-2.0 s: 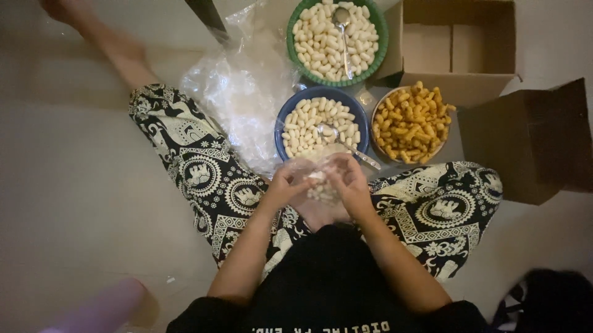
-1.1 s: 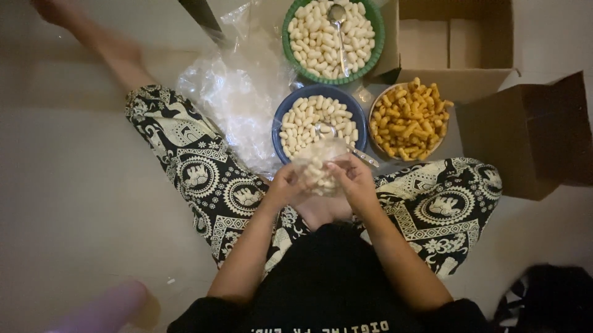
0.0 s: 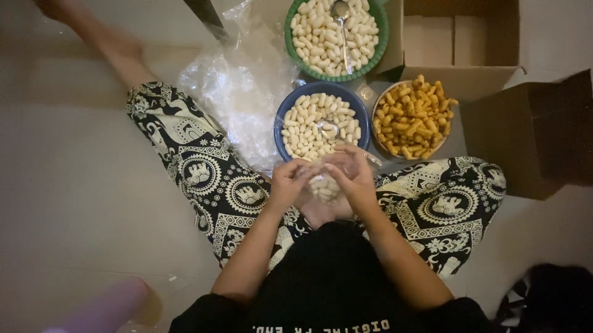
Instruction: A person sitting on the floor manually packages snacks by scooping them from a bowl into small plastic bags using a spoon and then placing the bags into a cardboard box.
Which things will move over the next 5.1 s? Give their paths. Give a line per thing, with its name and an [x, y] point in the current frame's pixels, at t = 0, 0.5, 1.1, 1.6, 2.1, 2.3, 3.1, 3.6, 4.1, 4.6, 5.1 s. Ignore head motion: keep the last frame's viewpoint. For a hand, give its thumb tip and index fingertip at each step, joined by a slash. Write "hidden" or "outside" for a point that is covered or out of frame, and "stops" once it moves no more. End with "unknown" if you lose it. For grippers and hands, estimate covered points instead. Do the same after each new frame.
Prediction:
clear plastic bag of white snacks: [323, 180] [321, 178] [316, 170] [316, 163] [323, 161] [326, 157] [323, 160] [318, 161] [314, 161] [309, 163] [308, 165]
left hand: [314, 171]/[313, 168] [316, 181]/[310, 168] [309, 170]/[306, 159] [304, 163]/[305, 160] [307, 169]/[307, 146] [310, 182]/[308, 156] [313, 174]/[309, 155] [306, 168]/[297, 155] [306, 168]/[304, 147] [309, 171]/[300, 141] [309, 172]/[301, 146]
right hand: [324, 166]/[334, 148] [326, 167]/[322, 156] [323, 168]/[323, 164] [317, 172]/[322, 173] [335, 163]/[327, 164] [345, 159]/[333, 157] [315, 170]/[321, 158] [311, 163]/[328, 149] [324, 157]/[346, 136] [322, 162]/[331, 149] [338, 142]/[332, 139]

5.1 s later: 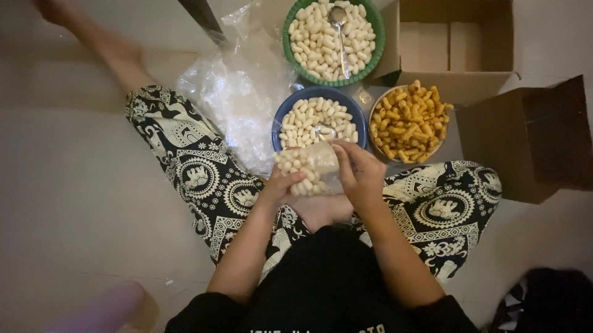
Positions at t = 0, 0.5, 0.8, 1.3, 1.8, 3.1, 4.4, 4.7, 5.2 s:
clear plastic bag of white snacks: [307, 169] [303, 163] [307, 164] [307, 166] [307, 167] [305, 165] [288, 155] stops
metal spoon: [337, 142] [337, 142] [337, 142] [337, 142] [337, 142] [337, 142] [350, 141] [352, 140] [344, 144]
left hand: [307, 177]/[300, 151] [285, 154]/[290, 144] [287, 157]/[289, 150] [275, 149]/[292, 144] [267, 148]/[290, 145] [272, 143]/[291, 143] [250, 141]/[266, 132] [249, 143]/[249, 136] [248, 144]/[245, 134]
right hand: [336, 147]/[330, 144] [327, 167]/[328, 162] [343, 157]/[341, 153] [324, 170]/[323, 170] [324, 183]/[321, 177] [335, 160]/[349, 159] [358, 148]/[365, 142] [366, 146]/[360, 143] [363, 145]/[352, 143]

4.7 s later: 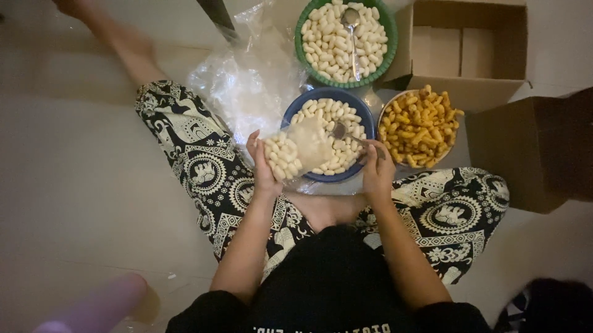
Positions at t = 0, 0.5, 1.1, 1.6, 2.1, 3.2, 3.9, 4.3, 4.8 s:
metal spoon: [359, 140] [350, 144] [392, 143] [372, 153] [381, 137] [349, 150] [356, 151] [370, 141] [343, 157]
left hand: [256, 139]/[255, 132] [255, 140]/[252, 130] [268, 140]/[269, 128] [268, 140]/[266, 127] [261, 136]/[260, 125] [268, 139]/[273, 131] [272, 140]/[277, 132] [263, 144]/[283, 142] [277, 140]/[298, 134]
right hand: [373, 146]/[366, 143] [369, 145]/[358, 142] [427, 151]/[416, 147] [409, 151]/[389, 152] [412, 147]/[390, 162] [371, 153]/[359, 150] [387, 159]/[372, 153] [396, 158]/[384, 153] [352, 171]/[359, 158]

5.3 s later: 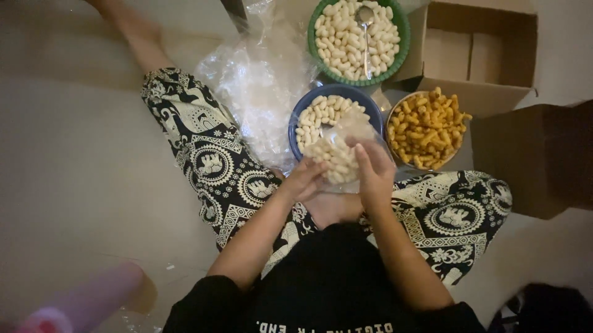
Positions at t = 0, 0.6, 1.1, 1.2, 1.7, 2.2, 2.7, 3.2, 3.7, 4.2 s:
clear plastic bag of white snacks: [341, 154] [333, 172] [329, 163] [332, 160] [330, 150] [330, 155] [330, 152] [335, 161] [357, 148] [345, 151]
left hand: [325, 167]/[330, 154] [321, 168]/[322, 149] [321, 157]/[321, 156] [320, 166]/[321, 159] [319, 161]/[318, 149] [325, 175]/[322, 158] [325, 172]/[324, 159] [327, 177]/[328, 165] [334, 169]/[323, 168] [322, 183]/[316, 149]
right hand: [359, 146]/[355, 143] [341, 156]/[347, 149] [340, 156]/[340, 157] [345, 157]/[340, 158] [350, 161]/[331, 167] [335, 176]/[344, 155] [340, 168]/[341, 165] [330, 175]/[332, 161] [350, 156]/[350, 148] [334, 156]/[336, 153]

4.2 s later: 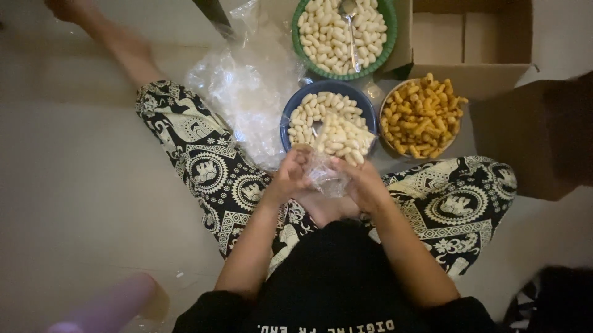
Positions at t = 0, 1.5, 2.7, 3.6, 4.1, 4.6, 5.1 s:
clear plastic bag of white snacks: [339, 150] [303, 145] [302, 146] [319, 136] [319, 136] [315, 133] [323, 135]
metal spoon: [337, 143] [337, 143] [349, 133] [398, 131] [357, 138] [374, 131] [350, 140]
left hand: [318, 183]/[311, 149] [295, 170]/[289, 131] [298, 164]/[292, 131] [314, 152]/[310, 121] [316, 155]/[311, 122] [301, 152]/[296, 117] [313, 151]/[307, 117]
right hand: [328, 156]/[331, 152] [362, 154]/[378, 145] [359, 141]/[351, 134] [427, 136]/[413, 129] [375, 159]/[361, 151] [383, 145]/[380, 141] [334, 172]/[363, 133]

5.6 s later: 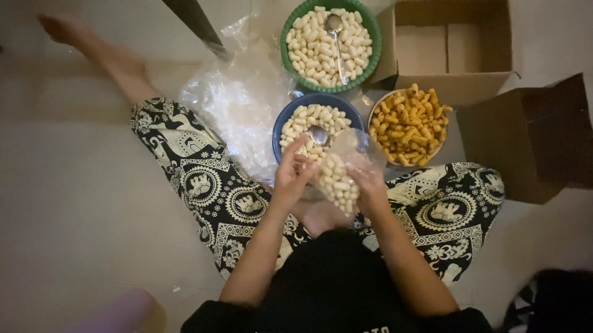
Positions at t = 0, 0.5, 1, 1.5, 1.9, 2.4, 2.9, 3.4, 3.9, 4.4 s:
clear plastic bag of white snacks: [343, 176] [339, 176] [335, 182] [335, 186] [338, 197] [316, 203] [323, 202] [318, 194] [318, 195] [317, 189]
left hand: [317, 164]/[306, 136] [330, 178]/[326, 168] [327, 175]/[323, 174] [333, 193]/[329, 179] [331, 199]/[334, 192] [317, 198]/[317, 195] [324, 196]/[322, 193] [311, 191]/[310, 184] [307, 195]/[307, 191] [312, 189]/[314, 185]
right hand: [343, 168]/[344, 157] [334, 174]/[339, 165] [337, 169]/[342, 168] [333, 172]/[348, 151] [394, 141]/[401, 138] [338, 200]/[335, 190] [360, 179]/[354, 176] [381, 166]/[384, 150] [383, 154]/[383, 150] [366, 154]/[368, 143]

